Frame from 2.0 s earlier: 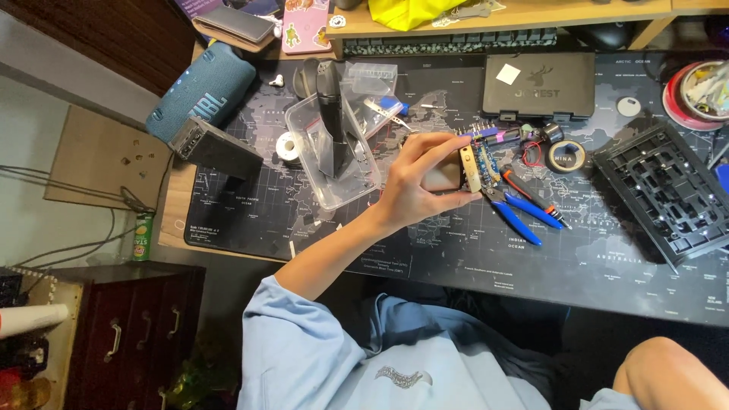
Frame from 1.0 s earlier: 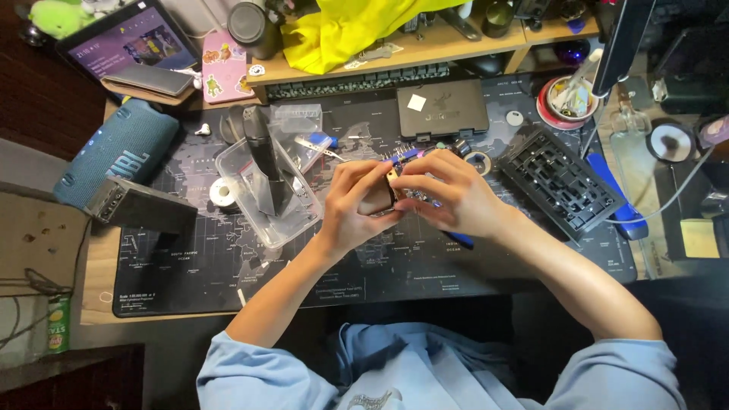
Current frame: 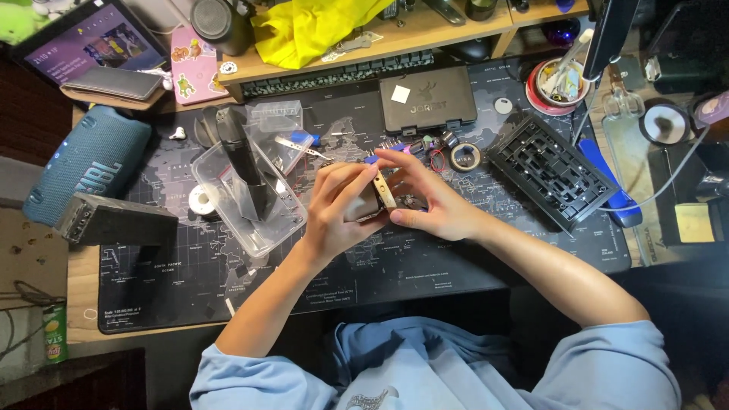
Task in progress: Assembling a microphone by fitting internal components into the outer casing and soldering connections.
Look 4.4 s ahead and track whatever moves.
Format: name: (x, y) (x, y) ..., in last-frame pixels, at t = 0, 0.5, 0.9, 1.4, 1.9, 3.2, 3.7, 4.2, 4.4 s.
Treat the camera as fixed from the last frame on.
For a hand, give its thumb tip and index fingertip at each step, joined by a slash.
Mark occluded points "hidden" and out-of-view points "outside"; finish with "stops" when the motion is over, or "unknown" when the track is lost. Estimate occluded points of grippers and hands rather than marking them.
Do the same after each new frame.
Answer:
silver cylindrical casing: (362, 200) (364, 201) (361, 202) (348, 199) (348, 214) (376, 247) (365, 244) (377, 219) (378, 220)
gold round cap with circuit board: (385, 191) (390, 188) (390, 187) (394, 190) (396, 203) (419, 229) (415, 231) (417, 214) (418, 215)
left hand: (392, 206)/(377, 169) (394, 208)/(378, 169) (392, 208)/(373, 174) (383, 205)/(387, 210) (378, 216)/(385, 234) (387, 258)/(403, 273) (377, 257)/(402, 272) (386, 218)/(400, 210) (389, 241)/(395, 201)
right hand: (389, 216)/(379, 150) (390, 208)/(376, 160) (400, 206)/(390, 158) (401, 215)/(398, 163) (401, 232)/(399, 178) (394, 227)/(388, 221) (402, 214)/(399, 211) (408, 195)/(406, 194) (405, 192)/(405, 193)

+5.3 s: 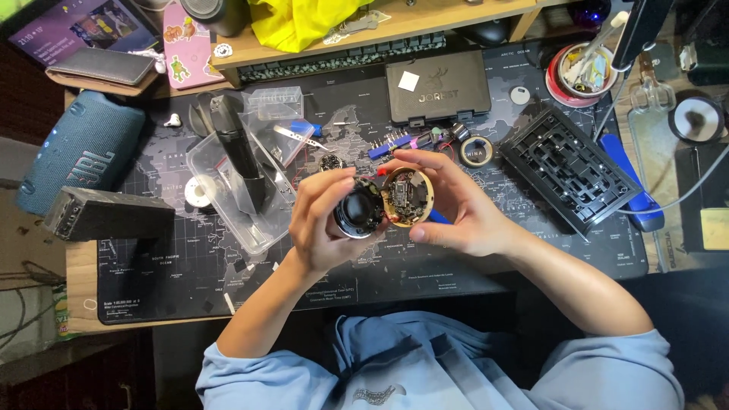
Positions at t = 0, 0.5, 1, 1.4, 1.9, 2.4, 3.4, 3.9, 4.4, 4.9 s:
silver cylindrical casing: (357, 211) (355, 203) (361, 208) (361, 210) (357, 207) (350, 203) (384, 216) (386, 217) (385, 213) (380, 208)
left hand: (390, 220)/(353, 182) (391, 212)/(352, 171) (395, 212)/(359, 178) (388, 207)/(363, 186) (385, 208)/(356, 176) (383, 205)/(342, 163) (377, 205)/(401, 199) (376, 199)/(403, 197) (377, 201)/(401, 193) (387, 201)/(391, 175)
right hand: (411, 236)/(399, 151) (411, 224)/(394, 149) (428, 212)/(401, 162) (415, 218)/(395, 149) (419, 203)/(389, 152) (419, 194)/(388, 156) (401, 187)/(409, 169) (401, 183)/(407, 173) (411, 179)/(402, 171) (423, 174)/(403, 174)

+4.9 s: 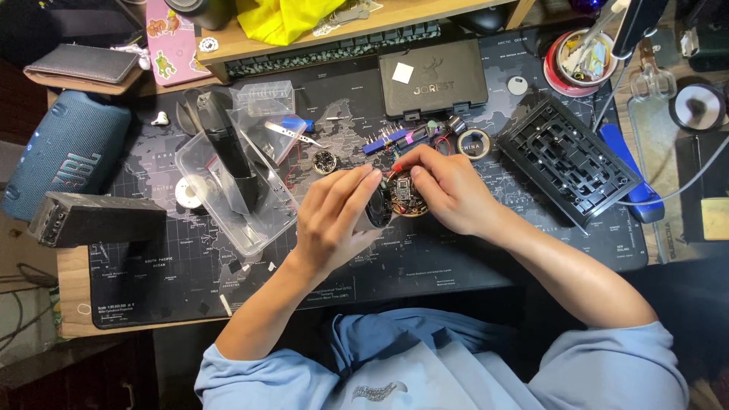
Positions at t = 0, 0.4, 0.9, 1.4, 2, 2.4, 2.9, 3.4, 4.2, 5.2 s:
silver cylindrical casing: (375, 207) (381, 210) (391, 218) (391, 218) (361, 195) (366, 199) (369, 205) stops
gold round cap with circuit board: (408, 192) (415, 193) (419, 197) (419, 197) (402, 168) (397, 171) (393, 169) (395, 168) (393, 177) (384, 185)
left hand: (382, 200)/(385, 173) (380, 197)/(391, 180) (378, 203)/(404, 191) (379, 202)/(403, 190) (398, 213)/(360, 152) (365, 180)/(373, 161) (361, 175)/(366, 169) (362, 186)/(362, 178) (363, 181)/(366, 182) (361, 179)/(362, 187)
right hand: (418, 170)/(398, 170) (405, 184)/(399, 172) (400, 184)/(401, 178) (404, 184)/(401, 180) (391, 205)/(382, 142) (399, 203)/(382, 143) (399, 195)/(377, 141) (402, 194)/(379, 142) (396, 195)/(378, 161) (390, 213)/(372, 157)

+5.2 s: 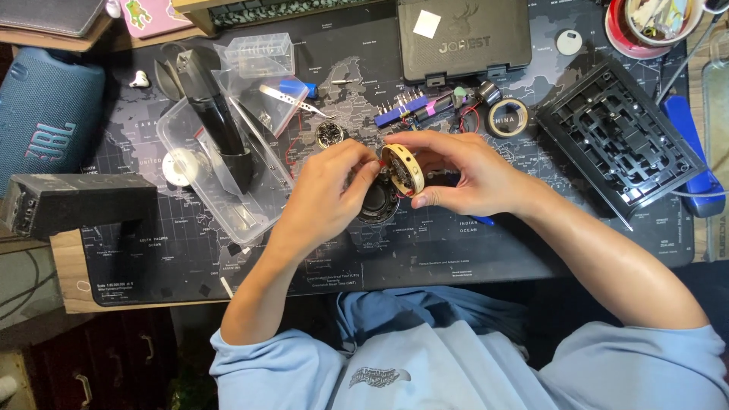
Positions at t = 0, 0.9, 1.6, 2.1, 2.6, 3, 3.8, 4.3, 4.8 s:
gold round cap with circuit board: (402, 170) (421, 149) (429, 150) (426, 155) (423, 157) (420, 159) stops
left hand: (374, 161)/(376, 170) (370, 167)/(364, 180) (380, 168)/(371, 179) (382, 166)/(373, 180) (391, 166)/(376, 178) (388, 171)/(374, 182) (385, 169)/(374, 181) (381, 165)/(378, 178) (370, 174)/(373, 182)
right hand: (409, 204)/(389, 135) (415, 188)/(384, 136) stops

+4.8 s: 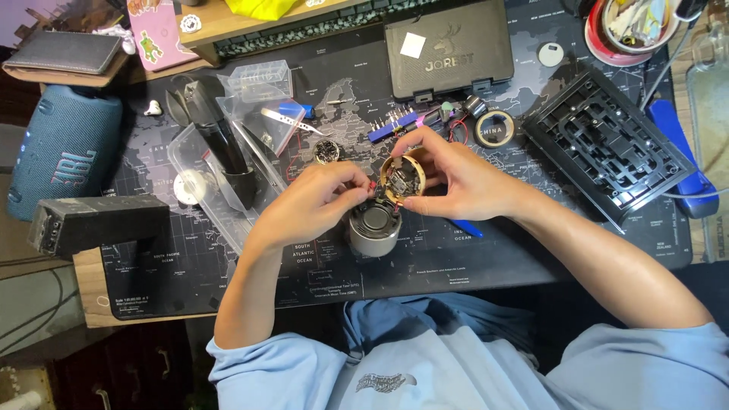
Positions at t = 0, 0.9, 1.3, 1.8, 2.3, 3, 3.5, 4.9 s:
gold round cap with circuit board: (402, 179) (370, 174) (370, 174) (370, 174) (370, 174) (370, 174) (399, 182) (403, 195)
left hand: (363, 189)/(366, 196) (381, 195)/(377, 199) (364, 187)/(365, 188) (346, 173)/(350, 170) (366, 187)/(368, 188) (364, 187)/(370, 189) (371, 189)/(377, 192) (405, 237)/(385, 187)
right hand: (404, 205)/(389, 155) (420, 165)/(417, 165) (417, 155)/(418, 168) (413, 176)/(415, 170) (410, 183)/(415, 176) (419, 170)/(423, 171) (409, 207)/(396, 162) (401, 217)/(393, 166)

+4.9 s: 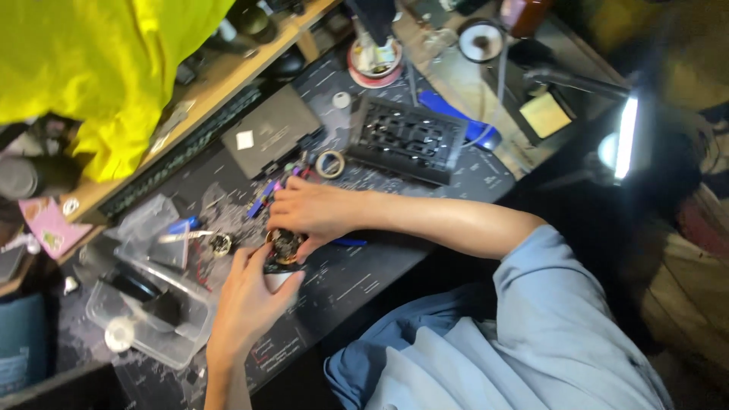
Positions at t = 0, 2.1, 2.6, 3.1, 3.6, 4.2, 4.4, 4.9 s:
silver cylindrical casing: (280, 277) (262, 286) stops
white solder wire spool: (120, 334) (123, 328) (134, 408) (325, 264) (335, 255) hidden hidden hidden
black soldering iron: (573, 82) hidden hidden (454, 237) (420, 203) (415, 202) stops
left hand: (298, 274)/(271, 245) (143, 336)/(98, 324) (153, 400)/(114, 395) (332, 275)/(323, 248) (356, 258)/(324, 237) (332, 244)/(332, 243) (325, 225)/(327, 224) (337, 232)/(328, 230)
right hand: (302, 261)/(272, 227) (534, 251)/(534, 231) (635, 305)/(635, 282) (425, 261)/(418, 253) (389, 207)/(378, 204) (385, 201)/(374, 197) (384, 201)/(372, 196) (390, 198)/(380, 190)

